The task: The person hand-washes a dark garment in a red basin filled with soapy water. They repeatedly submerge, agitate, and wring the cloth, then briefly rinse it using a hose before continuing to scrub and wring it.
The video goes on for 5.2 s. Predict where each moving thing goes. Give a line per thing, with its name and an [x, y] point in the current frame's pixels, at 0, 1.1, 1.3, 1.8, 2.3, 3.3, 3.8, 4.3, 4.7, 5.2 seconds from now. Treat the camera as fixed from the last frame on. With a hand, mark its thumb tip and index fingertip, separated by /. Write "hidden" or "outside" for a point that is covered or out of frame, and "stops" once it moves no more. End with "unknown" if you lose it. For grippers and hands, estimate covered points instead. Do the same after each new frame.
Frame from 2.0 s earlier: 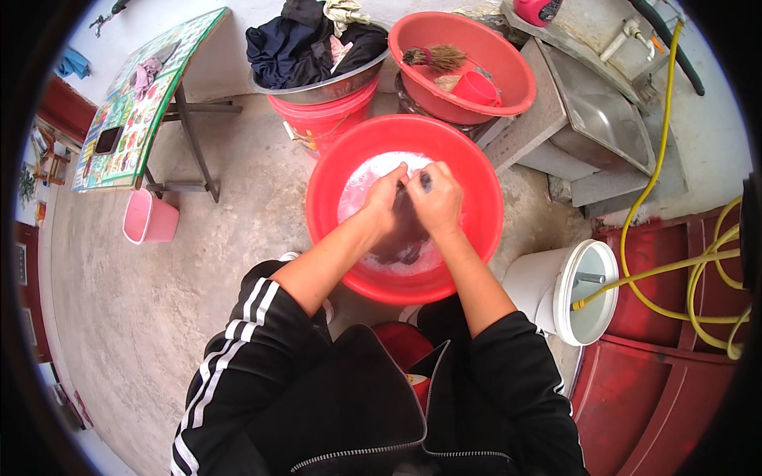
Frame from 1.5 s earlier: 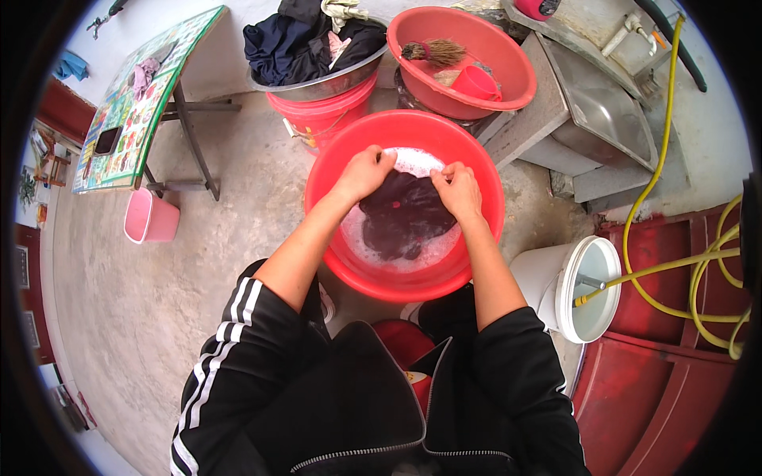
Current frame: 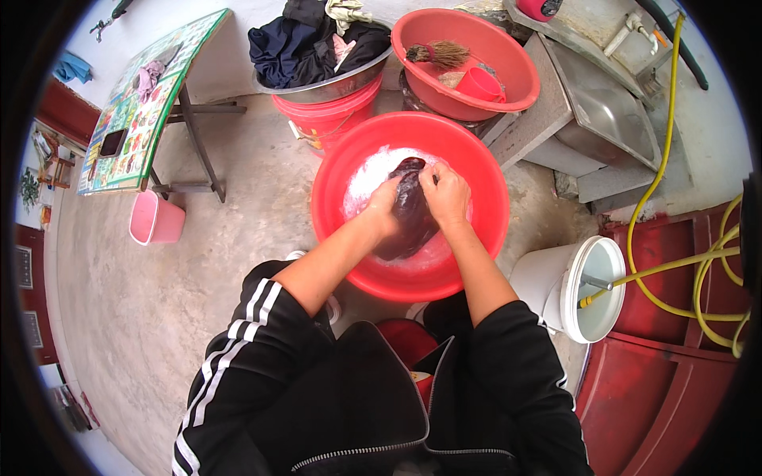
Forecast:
dark wet garment: [410, 211] [408, 199] [412, 201] [414, 200] [398, 147] [405, 206] [404, 213] [400, 228] [406, 218] [411, 213]
left hand: [407, 173]/[422, 176] [379, 156]/[373, 130] [385, 204]/[380, 179] [392, 208]/[402, 195] [357, 123]/[372, 107] [404, 261]/[400, 253] [386, 186]/[363, 170] [376, 159]/[401, 176] [381, 162]/[398, 169] [410, 166]/[410, 165]
right hand: [421, 172]/[425, 175] [451, 166]/[452, 163] [445, 187]/[450, 177] [440, 238]/[434, 203] [455, 166]/[457, 151] [418, 249]/[418, 246] [435, 177]/[450, 165] [373, 182]/[379, 182] [385, 176]/[390, 177] [425, 153]/[424, 155]

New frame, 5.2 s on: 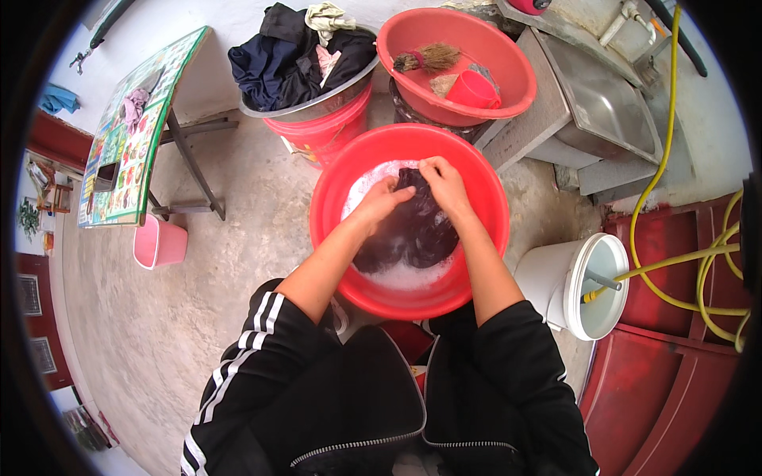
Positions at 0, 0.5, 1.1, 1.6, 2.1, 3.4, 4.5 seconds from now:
dark wet garment: [412, 226] [411, 218] [408, 237] [391, 241] [407, 224] [406, 211] [405, 219]
left hand: [408, 180]/[408, 177] [393, 238]/[384, 221] [404, 198]/[384, 178] [386, 185]/[397, 187] [398, 164]/[408, 168] [387, 182]/[381, 164] [389, 199]/[391, 190]
right hand: [423, 164]/[422, 165] [433, 226]/[446, 207] [410, 201]/[424, 183] [371, 212]/[381, 194] [431, 169]/[413, 171] [441, 191]/[451, 180] [430, 197]/[425, 195]

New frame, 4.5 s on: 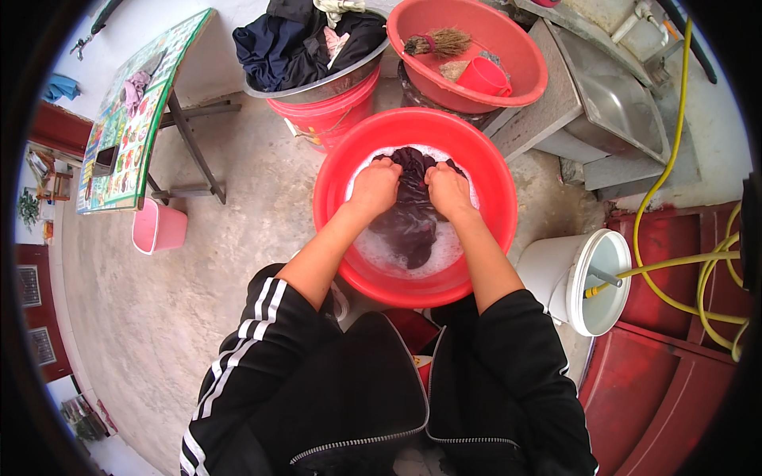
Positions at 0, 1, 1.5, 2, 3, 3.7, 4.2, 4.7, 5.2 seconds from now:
dark wet garment: [410, 205] [406, 217] [411, 215] [410, 217] [411, 209] [423, 203] [414, 204] [418, 205] [414, 221]
left hand: [394, 184]/[396, 175] [405, 193]/[419, 183] [409, 184]/[412, 180] [413, 182]/[417, 176] [413, 176]/[412, 177] [402, 225]/[404, 214] [381, 212]/[388, 194] [405, 203]/[395, 176] [384, 249]/[392, 220]
right hand: [437, 183]/[431, 181] [433, 186]/[432, 184] [440, 183]/[440, 181] [443, 178]/[438, 168] [438, 172]/[427, 168] [439, 177]/[426, 170] [441, 188]/[431, 182] [441, 201]/[448, 178] [442, 241]/[434, 201]

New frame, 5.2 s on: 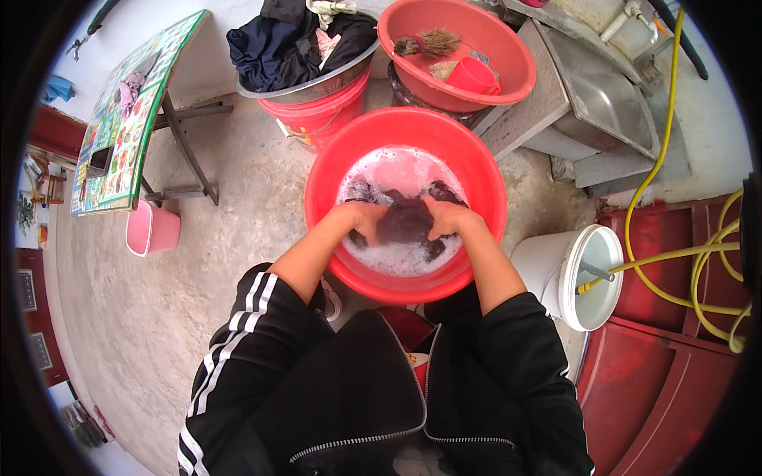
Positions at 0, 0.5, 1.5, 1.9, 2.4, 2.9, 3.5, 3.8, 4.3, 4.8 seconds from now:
dark wet garment: [405, 219] [408, 215] [395, 210] [403, 201] [401, 219] [400, 217] [392, 210] [399, 193] [387, 217] [406, 210]
left hand: [375, 247]/[384, 219] [365, 207]/[372, 206] [378, 195]/[387, 193] [388, 172]/[384, 144] [394, 198]/[400, 169] [371, 153]/[392, 163] [380, 176]/[396, 173] [387, 196]/[392, 167] [371, 150]/[394, 163] [372, 170]/[391, 168]
right hand: [433, 239]/[425, 199] [446, 216]/[433, 209] [424, 236]/[419, 237] [429, 181]/[444, 158] [406, 199]/[409, 173] [365, 189]/[374, 180] [392, 169]/[402, 172] [407, 205]/[409, 177] [377, 183]/[391, 165] [388, 166]/[396, 164]

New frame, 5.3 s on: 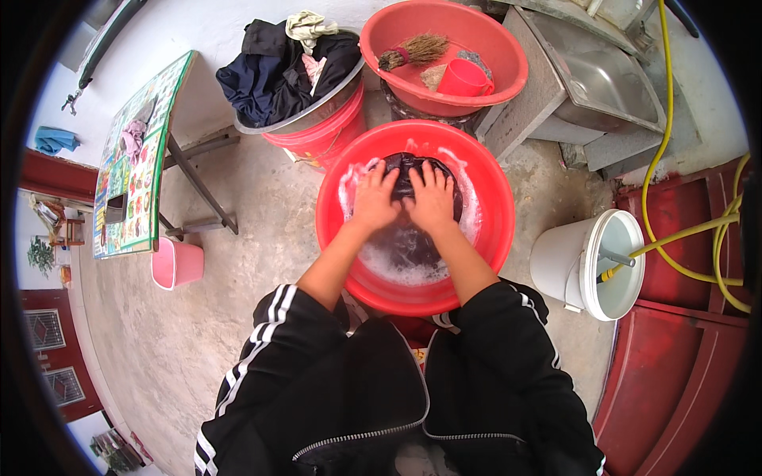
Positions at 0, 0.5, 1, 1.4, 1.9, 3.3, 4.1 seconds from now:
left hand: [395, 201]/[394, 171] [393, 195]/[382, 178] [373, 188]/[396, 184] [381, 198]/[397, 189] [397, 211]/[392, 178] [378, 191]/[367, 174] [386, 183]/[382, 184]
right hand: [410, 197]/[417, 170] [415, 193]/[427, 176] [365, 210]/[378, 199] [367, 216]/[377, 212] [420, 198]/[426, 168] [448, 186]/[456, 166] [447, 175]/[446, 178]

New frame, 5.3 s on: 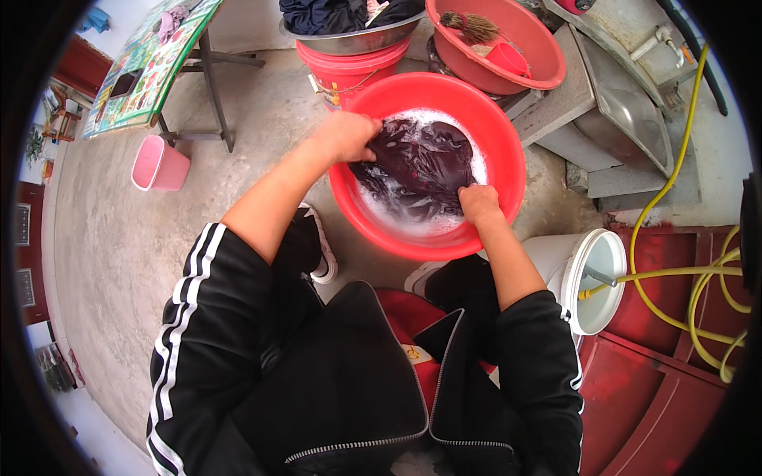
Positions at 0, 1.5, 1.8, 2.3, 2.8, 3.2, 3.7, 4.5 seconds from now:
dark wet garment: [417, 164] [424, 161] [421, 167] [412, 178] [411, 180] [409, 179] [421, 183] [413, 174]
left hand: [367, 156]/[368, 135] [398, 146]/[407, 141] [405, 204]/[400, 199] [398, 138]/[397, 136] [386, 164]/[388, 169] [400, 203]/[411, 193] [392, 195]/[387, 183] [412, 128]/[406, 138]
right hand: [462, 205]/[466, 194] [459, 171]/[454, 164] [432, 218]/[431, 214] [444, 156]/[444, 152] [449, 179]/[443, 174] [424, 180]/[418, 175] [472, 184]/[468, 178] [456, 177]/[456, 171]

